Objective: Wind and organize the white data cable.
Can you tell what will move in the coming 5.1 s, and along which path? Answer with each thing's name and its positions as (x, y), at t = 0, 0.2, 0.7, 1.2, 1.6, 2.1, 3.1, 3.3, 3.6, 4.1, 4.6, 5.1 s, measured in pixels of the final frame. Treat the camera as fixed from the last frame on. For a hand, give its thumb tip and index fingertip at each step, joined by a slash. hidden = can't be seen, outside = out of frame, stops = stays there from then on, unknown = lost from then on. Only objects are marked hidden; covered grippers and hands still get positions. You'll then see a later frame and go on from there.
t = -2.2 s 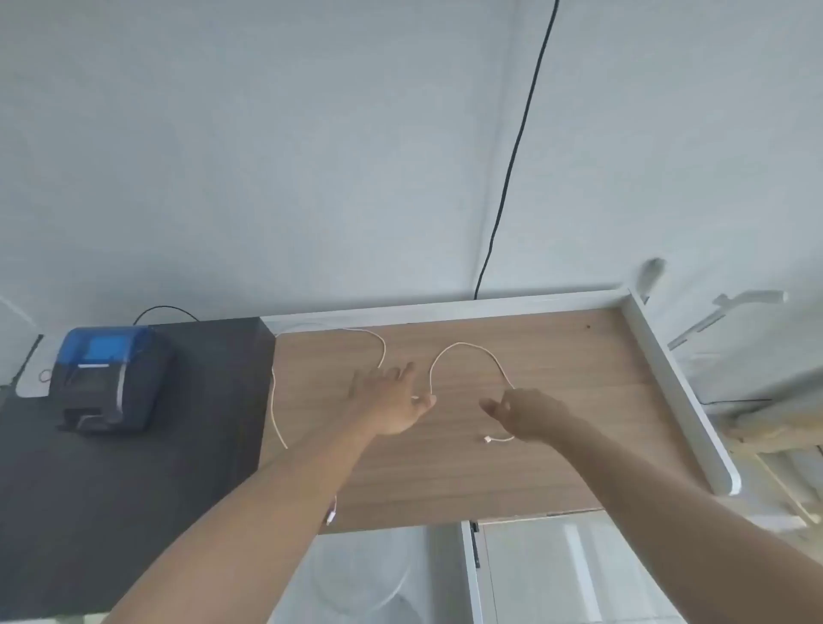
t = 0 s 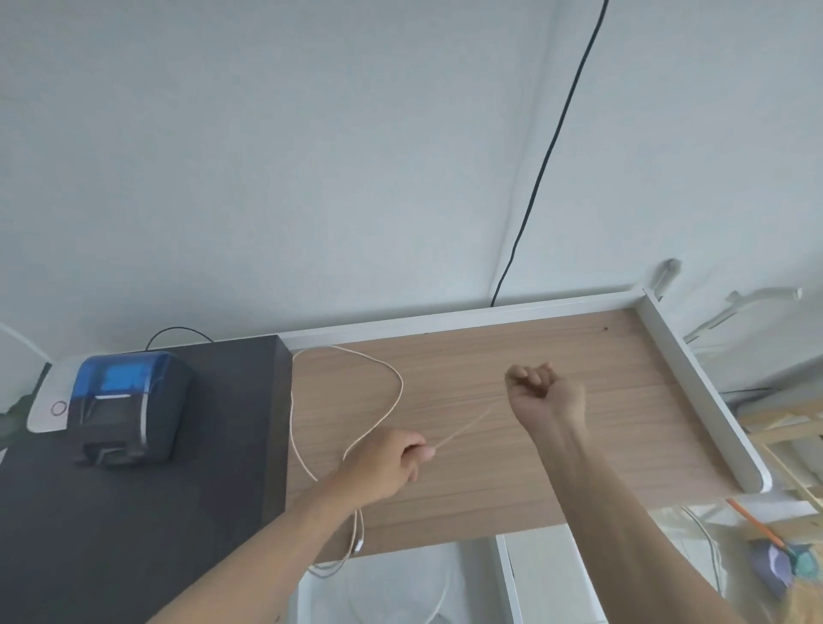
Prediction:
white data cable: (418, 455) (426, 460) (390, 427) (372, 411) (433, 503) (362, 418) (451, 454) (413, 432) (518, 375) (503, 456) (450, 452) (525, 386)
left hand: (426, 447)/(414, 469) (435, 451)/(431, 475) (386, 427)/(386, 455) (357, 406)/(364, 427) (418, 519)/(410, 553) (354, 414)/(359, 438) (395, 500)/(392, 532) (335, 419)/(340, 445) (375, 477)/(375, 505) (332, 423)/(338, 446) (369, 476)/(369, 505) (382, 534)/(380, 565)
right hand: (533, 383)/(545, 371) (535, 364)/(520, 371) (530, 353)/(540, 359) (491, 417)/(506, 451) (536, 354)/(518, 342) (506, 385)/(533, 409) (514, 365)/(494, 366) (481, 422)/(499, 460) (551, 344)/(538, 334) (487, 423)/(518, 465) (466, 413)/(472, 438) (536, 352)/(512, 348)

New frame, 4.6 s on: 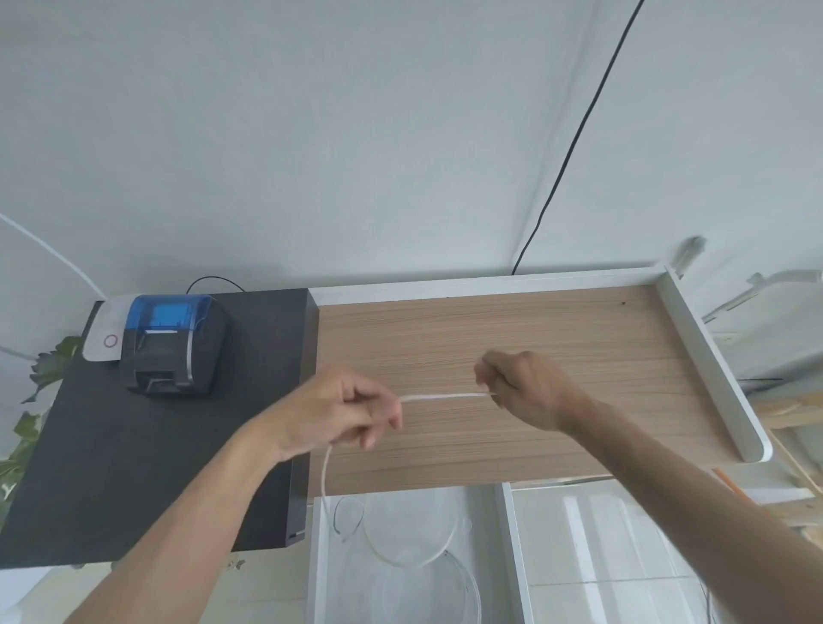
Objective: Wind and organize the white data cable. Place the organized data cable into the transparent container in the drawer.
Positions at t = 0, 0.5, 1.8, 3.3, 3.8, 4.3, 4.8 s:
white data cable: (469, 395) (543, 339) (534, 329) (485, 465) (455, 551) (423, 605) (412, 585)
left hand: (396, 407)/(395, 432) (404, 461)/(402, 486) (398, 425)/(399, 448) (391, 421)/(373, 388) stops
right hand: (484, 364)/(488, 387) (554, 311)/(532, 307) (546, 302)/(530, 295) (472, 455)/(506, 472) (437, 552)/(471, 586) (405, 616)/outside (422, 602)/(411, 602)

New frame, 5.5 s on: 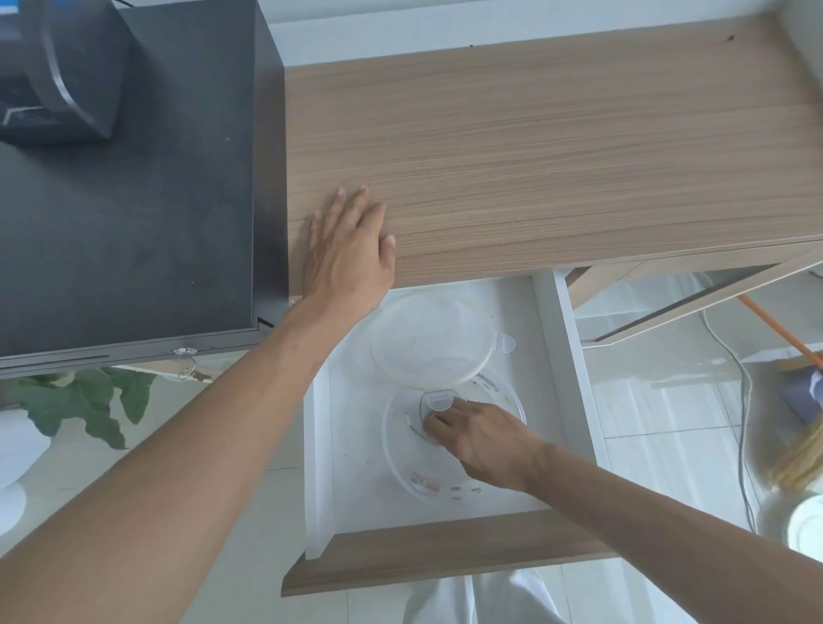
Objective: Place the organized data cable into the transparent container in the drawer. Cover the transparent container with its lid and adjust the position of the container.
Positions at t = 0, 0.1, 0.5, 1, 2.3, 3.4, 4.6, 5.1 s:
white data cable: (435, 414) (435, 416) (432, 369) stops
round transparent container: (451, 434) (451, 434) (451, 434) (451, 434) (441, 382) (445, 377) stops
round translucent lid: (432, 338) (432, 338) (432, 338) (432, 343) (442, 374) stops
left hand: (385, 235)/(376, 203) (381, 253)/(377, 222) (379, 330)/(371, 318) (382, 333)/(370, 361) (386, 380)/(378, 376) (386, 384)/(379, 387) (381, 376)/(377, 403) (380, 376)/(374, 368)
right hand: (485, 441)/(453, 437) (482, 440)/(452, 432) (472, 420)/(496, 422) (476, 328)/(500, 356) (491, 357)/(486, 332) (501, 352)/(502, 330) (493, 352)/(498, 330) (495, 351)/(489, 359)

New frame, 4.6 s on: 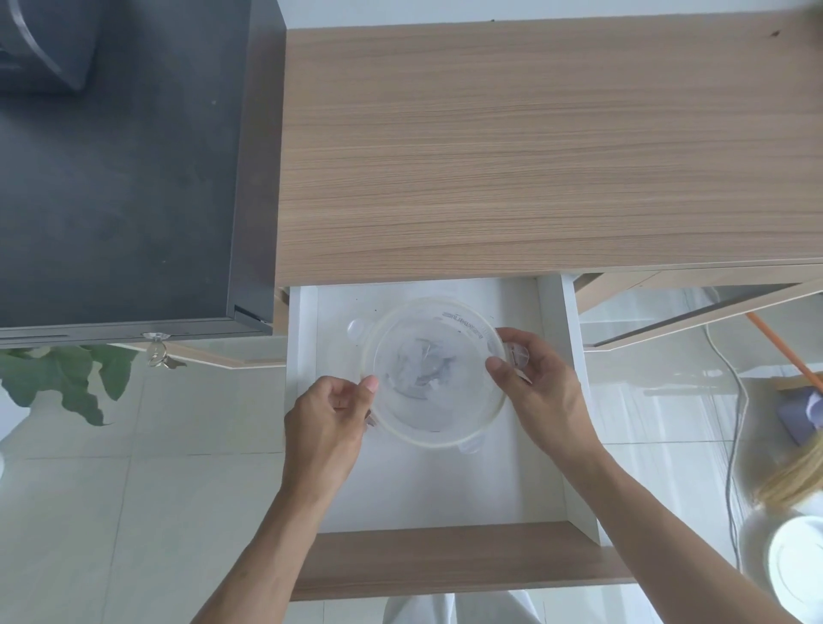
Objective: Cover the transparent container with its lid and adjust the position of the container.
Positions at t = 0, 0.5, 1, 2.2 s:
left hand: (370, 375)/(363, 403) (368, 374)/(363, 364) (376, 374)/(371, 332) (378, 364)/(350, 318)
right hand: (491, 358)/(497, 334) (493, 356)/(486, 365) (455, 458)/(512, 332) (464, 368)/(495, 306)

